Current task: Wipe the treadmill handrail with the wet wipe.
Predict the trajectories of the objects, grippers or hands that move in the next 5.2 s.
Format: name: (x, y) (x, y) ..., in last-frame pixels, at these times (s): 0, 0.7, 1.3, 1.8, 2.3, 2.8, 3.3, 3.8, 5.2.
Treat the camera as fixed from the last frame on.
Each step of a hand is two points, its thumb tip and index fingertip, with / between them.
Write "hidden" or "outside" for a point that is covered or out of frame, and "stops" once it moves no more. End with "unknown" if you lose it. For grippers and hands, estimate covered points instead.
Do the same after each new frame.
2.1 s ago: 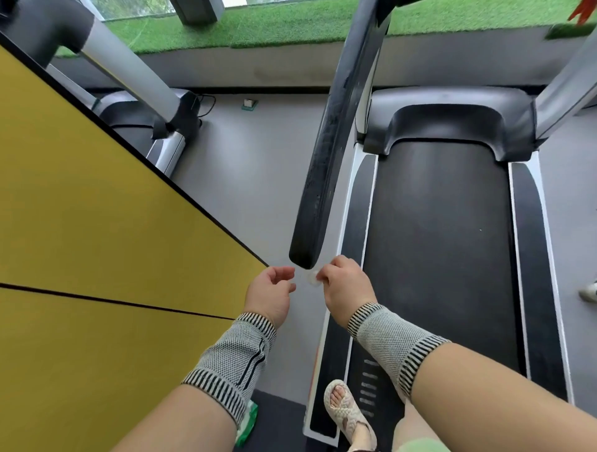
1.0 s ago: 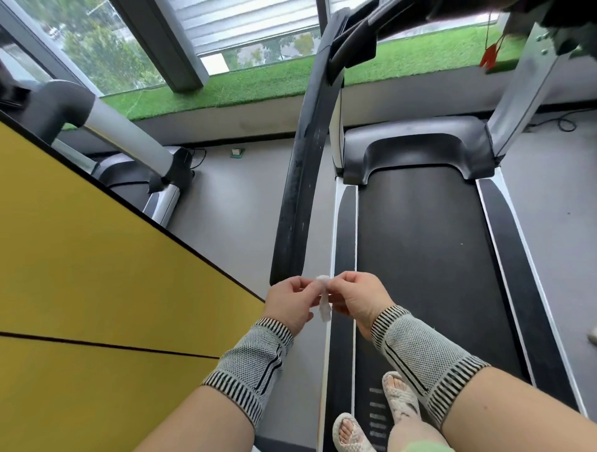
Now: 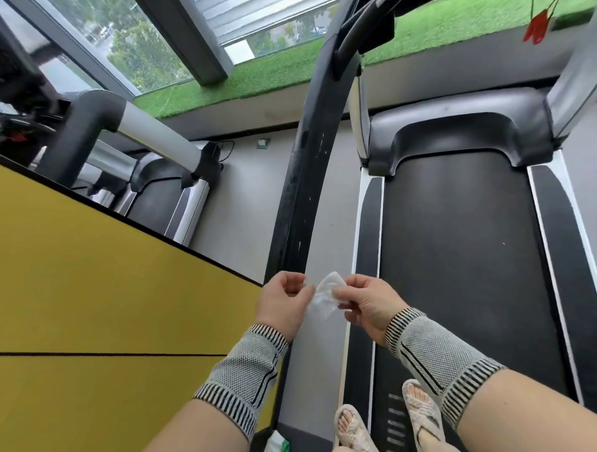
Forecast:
white wet wipe: (327, 292) (292, 277) (296, 274) (292, 269) (292, 280) (298, 243) (304, 252) (303, 246) (305, 239)
left hand: (311, 285)/(304, 277) (265, 280)/(270, 269) (270, 279)/(273, 267) (273, 273)/(275, 260) (272, 255)/(270, 245) (280, 246)/(269, 235) stops
right hand: (332, 292)/(336, 290) (292, 282)/(292, 275) (297, 268)/(295, 273) (293, 274)/(291, 269) (292, 283)/(291, 279) (298, 246)/(297, 243) (305, 251)/(303, 249) (304, 242)/(303, 241) (303, 233)/(303, 232)

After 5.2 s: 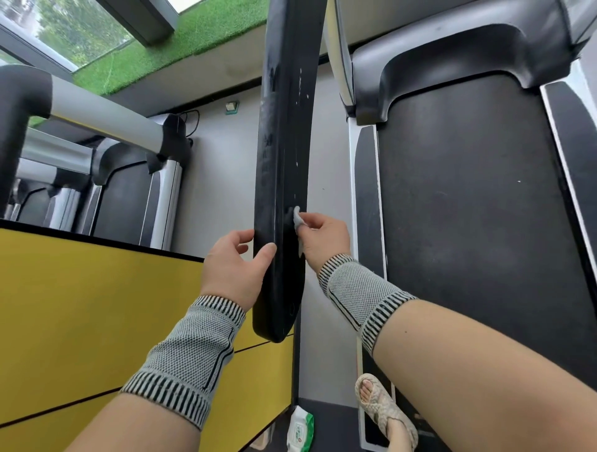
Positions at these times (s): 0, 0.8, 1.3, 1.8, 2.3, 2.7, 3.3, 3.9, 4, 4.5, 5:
white wet wipe: (298, 221) (292, 243) (290, 219) (295, 272) (316, 259) (305, 243) (303, 218) (301, 211) (307, 220) (296, 183) (299, 191)
left hand: (270, 241)/(252, 228) (270, 240)/(252, 227) (272, 240)/(254, 228) (271, 242)/(255, 230) (271, 242)/(254, 230) (264, 221)/(247, 207) (257, 190)/(254, 176) (258, 176)/(249, 163) (263, 176)/(252, 162) (274, 169)/(259, 151) (276, 170)/(259, 148)
right hand: (295, 214)/(294, 211) (293, 247)/(289, 238) (290, 218)/(288, 214) (295, 276)/(292, 272) (318, 249)/(318, 248) (301, 239)/(303, 238) (298, 223)/(301, 219) (301, 214)/(294, 209) (308, 222)/(300, 221) (299, 188)/(292, 180) (303, 196)/(295, 185)

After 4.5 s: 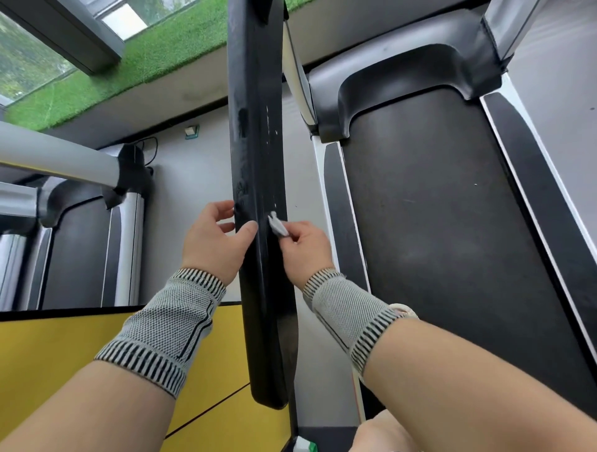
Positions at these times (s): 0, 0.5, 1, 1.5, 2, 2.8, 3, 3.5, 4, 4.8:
white wet wipe: (277, 226) (281, 233) (277, 250) (280, 256) (276, 208) (275, 194) (288, 221) (277, 208) stops
left hand: (255, 219)/(235, 200) (257, 220)/(236, 197) (256, 221)/(237, 197) (256, 218)/(236, 196) (255, 197)/(228, 175) stops
right hand: (282, 231)/(272, 223) (286, 238)/(276, 227) (282, 258)/(270, 245) (283, 262)/(273, 249) (282, 214)/(273, 203) (281, 200)/(273, 191) (292, 226)/(281, 221) (284, 214)/(274, 206) (276, 219)/(268, 207) (278, 217)/(268, 204)

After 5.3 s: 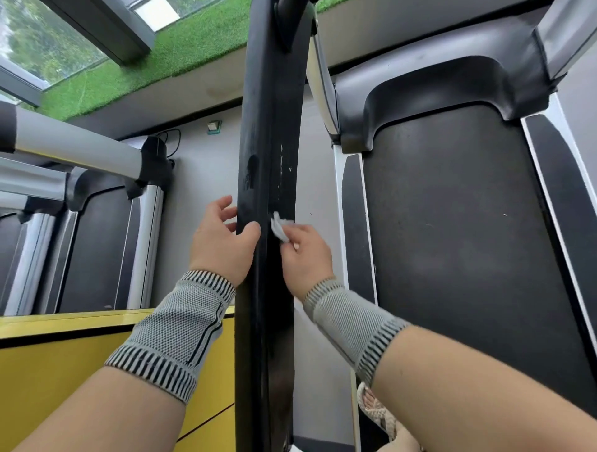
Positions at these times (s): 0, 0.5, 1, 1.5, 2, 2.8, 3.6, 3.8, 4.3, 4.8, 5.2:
white wet wipe: (279, 228) (278, 202) (293, 235) (279, 203) (275, 181) (281, 189) (290, 224) (289, 192) (293, 199) (281, 177) (281, 178)
left hand: (256, 220)/(233, 194) (233, 222)/(227, 200) (221, 214)/(224, 195) (218, 202)/(219, 181) (218, 195)/(220, 176) (220, 198)/(223, 180) (230, 187)/(229, 175) (236, 178)/(234, 169) (226, 172)/(232, 164) (226, 161)/(232, 156) (225, 156)/(231, 150)
right hand: (284, 235)/(275, 221) (283, 210)/(272, 197) (298, 243)/(285, 233) (282, 211)/(275, 197) (278, 191)/(272, 176) (284, 197)/(277, 185) (293, 230)/(285, 220) (295, 200)/(286, 191) (297, 205)/(289, 197) (285, 178)/(279, 172) (283, 180)/(280, 175)

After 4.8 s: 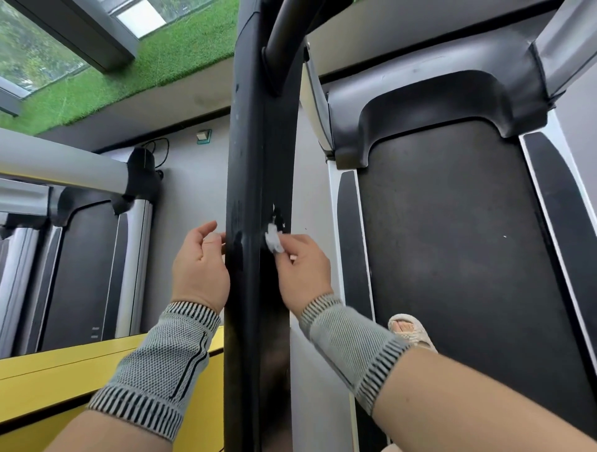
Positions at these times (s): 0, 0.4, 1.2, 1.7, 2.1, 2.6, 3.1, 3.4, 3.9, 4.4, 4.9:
white wet wipe: (273, 240) (274, 242) (275, 222) (293, 238) (275, 200) (288, 200) (276, 190) (279, 263) (290, 204) (290, 189) (295, 211)
left hand: (210, 230)/(217, 219) (209, 224)/(217, 212) (222, 218)/(216, 206) (222, 217)/(216, 205) (222, 218)/(218, 207) (221, 217)/(214, 204) (221, 217)/(217, 205) (221, 218)/(215, 205) (219, 218)/(214, 201) (255, 182)/(219, 166) (255, 184)/(221, 168)
right hand: (278, 243)/(271, 232) (276, 246)/(272, 238) (279, 226)/(276, 221) (293, 241)/(293, 238) (279, 210)/(271, 202) (292, 211)/(285, 203) (281, 197)/(274, 192) (288, 274)/(278, 268) (297, 215)/(289, 209) (298, 197)/(290, 194) (305, 213)/(297, 213)

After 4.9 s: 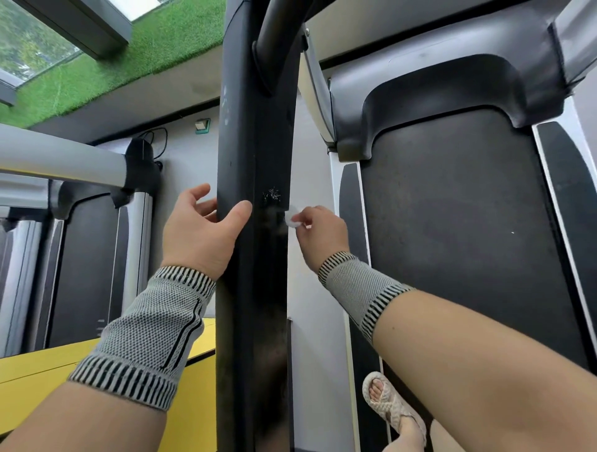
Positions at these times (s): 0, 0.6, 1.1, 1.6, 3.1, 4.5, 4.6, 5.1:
white wet wipe: (292, 218) (282, 212) (286, 212) (275, 200) (275, 170) (283, 182) (271, 180) (277, 187)
left hand: (246, 197)/(209, 178) (246, 198)/(211, 180) (246, 198)/(211, 180) (245, 198)/(212, 180) (244, 198)/(212, 179) (243, 160)/(213, 141) stops
right hand: (302, 221)/(294, 220) (291, 218)/(280, 214) (292, 215)/(285, 215) (280, 207)/(271, 202) (279, 180)/(272, 175) (283, 175)/(279, 180) (273, 173)/(267, 177) (276, 179)/(272, 191)

